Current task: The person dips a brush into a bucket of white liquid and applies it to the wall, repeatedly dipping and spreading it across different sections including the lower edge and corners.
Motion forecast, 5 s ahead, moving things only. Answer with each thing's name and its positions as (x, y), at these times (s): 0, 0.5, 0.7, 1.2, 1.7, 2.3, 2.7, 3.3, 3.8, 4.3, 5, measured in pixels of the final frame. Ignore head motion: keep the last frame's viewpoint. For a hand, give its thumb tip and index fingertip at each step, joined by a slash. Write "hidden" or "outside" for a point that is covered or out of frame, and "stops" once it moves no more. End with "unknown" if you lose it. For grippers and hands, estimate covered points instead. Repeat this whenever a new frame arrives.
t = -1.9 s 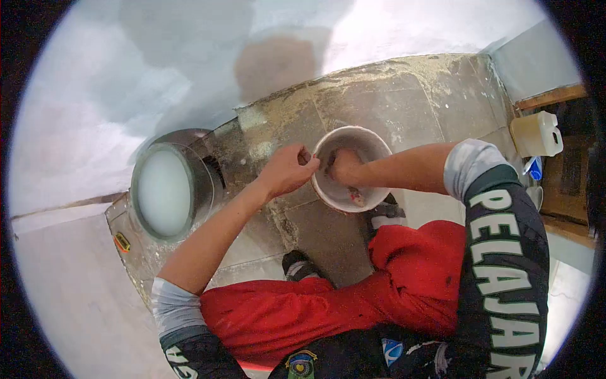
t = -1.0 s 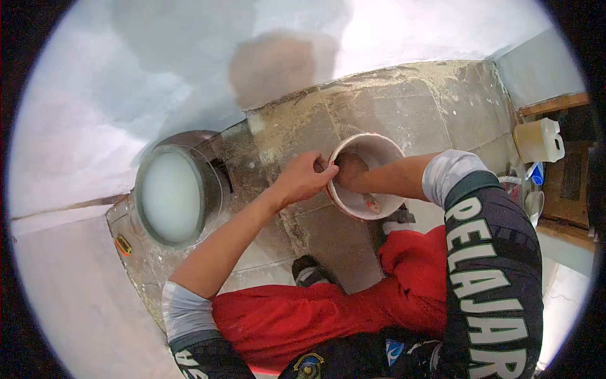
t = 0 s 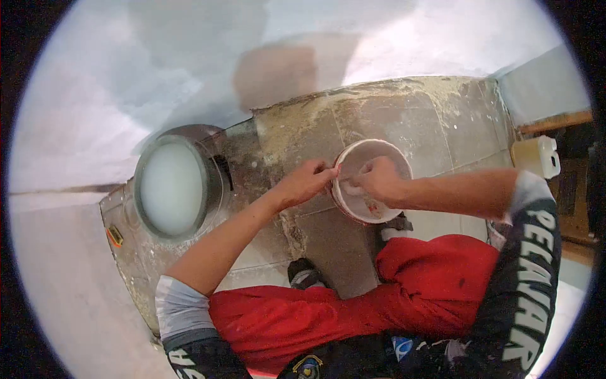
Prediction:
wide paintbrush with wooden handle: (363, 194) (363, 194) (363, 194) (362, 180) (369, 185) (395, 186) (400, 180) (439, 68) (167, 86) hidden hidden
left hand: (337, 169)/(328, 177) (319, 185)/(314, 195) (322, 183)/(318, 192) (342, 183)/(336, 190) (343, 185)/(337, 190) (339, 185)/(333, 190) (340, 185)/(331, 187) (329, 186)/(309, 191) (317, 193)/(316, 180) (331, 207)/(336, 196) (315, 198)/(321, 187)
right hand: (355, 182)/(362, 179) (362, 171)/(371, 171) (366, 182)/(378, 179) (379, 190)/(378, 184) (381, 185)/(380, 184) (416, 177)/(411, 173) (423, 167)/(426, 167) (478, 93)/(463, 101) (174, 101)/(178, 110) unknown

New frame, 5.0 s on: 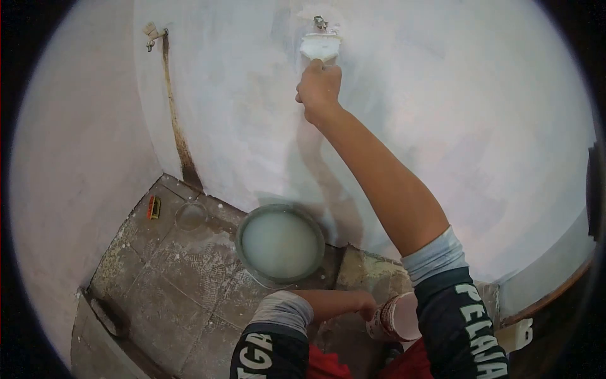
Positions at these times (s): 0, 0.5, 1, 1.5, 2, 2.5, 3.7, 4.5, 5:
wide paintbrush with wooden handle: (320, 55) (312, 48) (315, 52) (442, 67) (446, 66) (426, 89) (402, 63) (395, 90) (413, 71)
left hand: (365, 315)/(367, 312) (367, 318)/(370, 314) (361, 318)/(369, 315) (376, 328)/(390, 329) (379, 330)/(378, 327) (369, 333)/(379, 331) (378, 335)/(377, 334) (375, 331)/(371, 331) (372, 334)/(375, 333)
right hand: (313, 60)/(311, 70) (305, 54)/(313, 61) (311, 58)/(320, 66) (455, 88)/(457, 82) (464, 62)/(464, 61) (423, 119)/(421, 121) (412, 47)/(410, 46) (395, 71)/(396, 67) (408, 100)/(408, 96)

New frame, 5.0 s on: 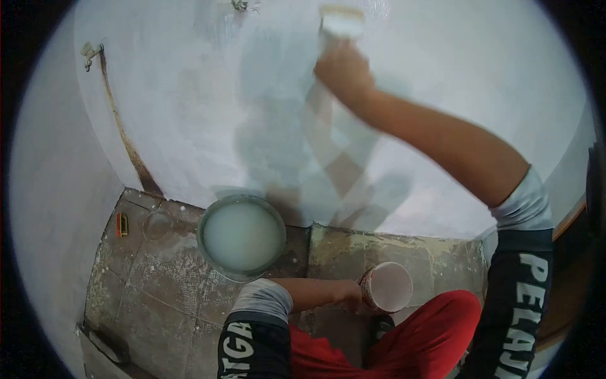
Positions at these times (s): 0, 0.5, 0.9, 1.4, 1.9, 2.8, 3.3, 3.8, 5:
wide paintbrush with wooden handle: (341, 32) (351, 169) (402, 176) (397, 194) (385, 206) (387, 115) (385, 120) (412, 55) (362, 159)
left hand: (352, 312)/(357, 309) (345, 314)/(340, 310) (324, 311)/(314, 309) (323, 304)/(315, 304) (335, 305)/(325, 304) (340, 302)/(328, 300) (347, 309)/(339, 304) stops
right hand: (340, 63)/(339, 60) (370, 160)/(380, 157) (420, 192)/(431, 187) (405, 200)/(410, 191) (390, 210)/(393, 202) (388, 133)/(388, 130) (390, 117)/(395, 115) (411, 63)/(416, 60) (362, 163)/(368, 155)

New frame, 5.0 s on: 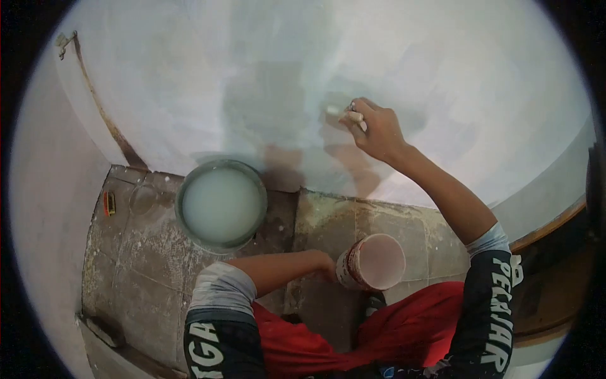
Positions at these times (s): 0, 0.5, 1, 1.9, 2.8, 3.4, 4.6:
wide paintbrush with wooden handle: (347, 116) (403, 225) (379, 260) (363, 263) (381, 259) (390, 252) (408, 223)
left hand: (333, 282)/(327, 279) (363, 267)/(351, 271) (358, 262)/(350, 257) (356, 260)/(347, 253) (356, 259)/(347, 249) (359, 259)/(346, 249) (362, 258)/(347, 249)
right hand: (346, 121)/(353, 111) (403, 222)/(405, 212) (382, 263)/(381, 257) (368, 268)/(362, 261) (383, 260)/(380, 250) (391, 251)/(395, 244) (419, 208)/(416, 208)

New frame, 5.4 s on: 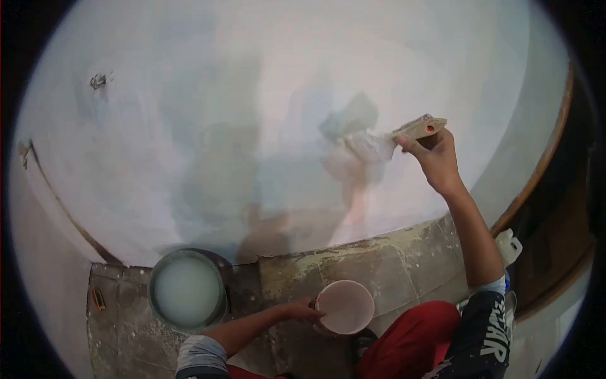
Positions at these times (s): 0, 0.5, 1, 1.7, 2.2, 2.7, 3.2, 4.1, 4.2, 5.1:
wide paintbrush with wooden handle: (390, 140) (448, 78) (422, 119) (428, 71) (435, 81) (436, 110) (449, 90) (468, 55) (466, 72) (414, 216)
right hand: (400, 136)/(402, 132) (459, 82)/(457, 77) (430, 125)/(429, 120) (440, 80)/(436, 75) (448, 82)/(446, 77) (443, 117)/(443, 113) (474, 44)/(474, 44) (479, 56)/(476, 55) (485, 47)/(483, 46) (423, 209)/(423, 207)

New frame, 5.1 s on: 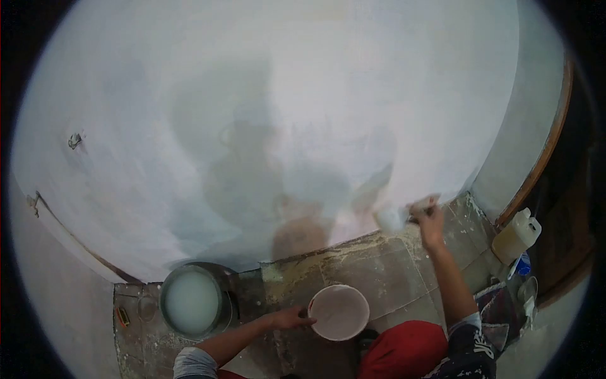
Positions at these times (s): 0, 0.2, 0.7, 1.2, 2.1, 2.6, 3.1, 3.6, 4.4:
wide paintbrush with wooden handle: (405, 212) (419, 130) (313, 229) (304, 309) (317, 329) (317, 329) (316, 328) (310, 320) (310, 323)
small white paint bucket with red print: (338, 313) (338, 312) (334, 315) (321, 319) stops
left hand: (316, 318)/(313, 316) (316, 318)/(313, 316) (312, 321)/(309, 319) (291, 324)/(288, 326) (290, 318)/(286, 318) (293, 309)/(286, 305) (292, 311)/(287, 309) (292, 312)/(283, 311) (295, 321)/(290, 322)
right hand: (414, 204)/(416, 201) (428, 123)/(433, 117) (311, 220)/(314, 208) (309, 304)/(309, 296) (325, 325)/(322, 322) (327, 325)/(322, 323) (322, 326)/(321, 321) (318, 321)/(316, 315) (320, 324)/(321, 321)

